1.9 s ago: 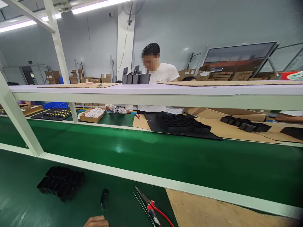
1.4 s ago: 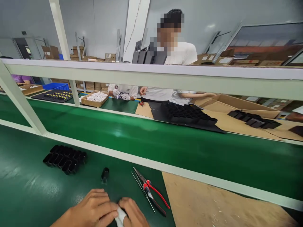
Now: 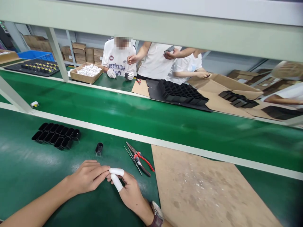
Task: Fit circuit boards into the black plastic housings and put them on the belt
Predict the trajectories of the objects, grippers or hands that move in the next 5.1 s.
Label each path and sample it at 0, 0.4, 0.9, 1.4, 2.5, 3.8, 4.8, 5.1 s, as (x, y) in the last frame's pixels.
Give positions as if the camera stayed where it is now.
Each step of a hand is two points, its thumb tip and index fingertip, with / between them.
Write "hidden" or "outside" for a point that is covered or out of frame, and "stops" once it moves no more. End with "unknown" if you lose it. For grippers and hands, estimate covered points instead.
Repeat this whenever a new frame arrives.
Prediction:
black plastic housing: (99, 149) (99, 149) (99, 149) (99, 149) (99, 149) (99, 149) (103, 165) (103, 166)
circuit board with white cap: (35, 104) (35, 104) (35, 104) (35, 104) (66, 110) (117, 179) (107, 177) (107, 175)
left hand: (105, 172)/(111, 170) (105, 172)/(109, 171) (107, 172)/(109, 171) (110, 174)/(113, 175) (74, 111)/(72, 107) (102, 159)/(106, 144) (103, 170)/(107, 153) (103, 169)/(108, 153)
right hand: (112, 176)/(107, 171) (113, 178)/(107, 172) (111, 179)/(111, 174) (114, 178)/(110, 177) (110, 173)/(108, 173) (113, 179)/(114, 170) (118, 177)/(117, 165) (117, 177)/(116, 164)

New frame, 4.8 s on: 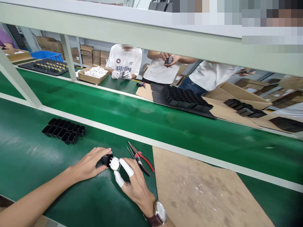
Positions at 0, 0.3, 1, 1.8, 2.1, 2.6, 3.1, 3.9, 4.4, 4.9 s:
black plastic housing: (107, 160) (106, 161) (107, 161) (107, 160) (108, 161) (107, 163) (104, 166) (106, 162) (106, 162) (105, 165)
circuit board with white cap: (115, 163) (114, 163) (118, 163) (119, 162) (120, 162) (115, 162) (110, 160) (109, 159) (110, 160) (110, 164)
metal tweezers: (130, 152) (130, 152) (130, 152) (130, 152) (130, 152) (130, 152) (130, 152) (130, 152) (117, 160) (115, 164)
left hand: (106, 164)/(111, 149) (106, 164)/(112, 149) (108, 165)/(113, 149) (109, 166)/(114, 149) (109, 166)/(114, 150) (109, 169)/(114, 152) (107, 169)/(112, 150) (107, 165)/(110, 155) (108, 166)/(110, 159) (111, 172)/(112, 163)
right hand: (120, 171)/(120, 159) (119, 172)/(119, 158) (120, 170)/(121, 156) (119, 170)/(120, 156) (119, 169)/(119, 156) (119, 172)/(116, 168) (116, 171)/(110, 162) (129, 159)/(126, 151) (126, 166)/(119, 159) (124, 170)/(118, 172)

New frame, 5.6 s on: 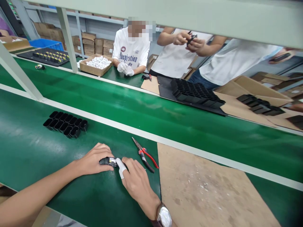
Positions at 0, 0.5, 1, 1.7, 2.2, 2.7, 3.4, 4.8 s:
metal tweezers: (117, 161) (119, 161) (119, 161) (131, 156) (131, 156) (131, 156) (131, 156) (119, 158)
right hand: (127, 168)/(121, 170) (128, 168)/(122, 171) (128, 166)/(122, 166) (118, 169)/(113, 160) (118, 170)/(113, 161) (118, 169)/(118, 160) (124, 162)/(123, 154) (129, 167)/(126, 172)

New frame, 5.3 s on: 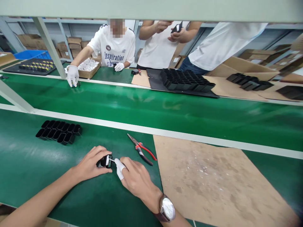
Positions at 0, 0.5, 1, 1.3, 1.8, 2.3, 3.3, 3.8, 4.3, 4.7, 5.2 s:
black plastic housing: (105, 161) (105, 162) (97, 160) (100, 162) (113, 168) (142, 134) (185, 124) stops
circuit board with white cap: (108, 161) (108, 160) (104, 159) (105, 160) (115, 168) (146, 132) (190, 121) stops
metal tweezers: (114, 161) (120, 153) (141, 151) stops
left hand: (111, 170)/(112, 153) (109, 167)/(114, 153) (107, 164)/(109, 157) (107, 165)/(109, 164) (109, 164)/(108, 165) (101, 121)/(100, 122) (126, 128)/(129, 128) (114, 127)/(112, 129) (97, 115)/(99, 109) (102, 135)/(102, 128) (103, 126)/(102, 124)
right hand: (123, 167)/(122, 174) (130, 161)/(125, 163) (116, 166)/(109, 159) (115, 166)/(109, 159) (128, 159)/(121, 153) (134, 151)/(128, 146) (120, 158)/(120, 155) (121, 157)/(119, 152) (123, 156)/(118, 152) (125, 158)/(117, 152) (121, 162)/(116, 158)

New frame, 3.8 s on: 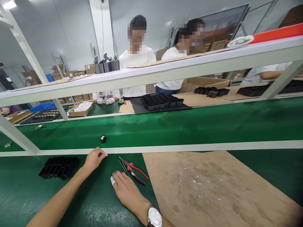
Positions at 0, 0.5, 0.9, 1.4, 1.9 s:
left hand: (106, 153)/(104, 156) (91, 145)/(92, 140) (97, 163)/(96, 157) (96, 155)/(96, 153) (75, 159)/(73, 160)
right hand: (115, 184)/(112, 178) (118, 183)/(112, 178) (119, 183)/(110, 177) (114, 188)/(108, 184) (115, 192)/(106, 188)

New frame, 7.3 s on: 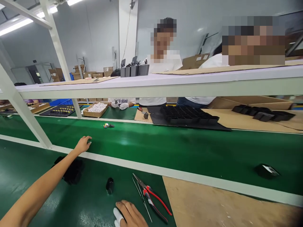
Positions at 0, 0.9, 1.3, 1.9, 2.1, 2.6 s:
black plastic housing: (110, 185) (110, 185) (104, 192) (111, 206) stops
circuit board with white cap: (89, 142) (120, 205) (120, 210) (118, 206) stops
left hand: (94, 141)/(93, 138) (111, 197)/(113, 172) (110, 205)/(112, 180) (117, 210)/(115, 200) (116, 208)/(116, 201) (116, 207)/(115, 201)
right hand: (123, 213)/(115, 207) (126, 213)/(118, 194) (124, 219)/(117, 194) (129, 217)/(120, 206) (125, 217)/(120, 207) (121, 220)/(119, 210)

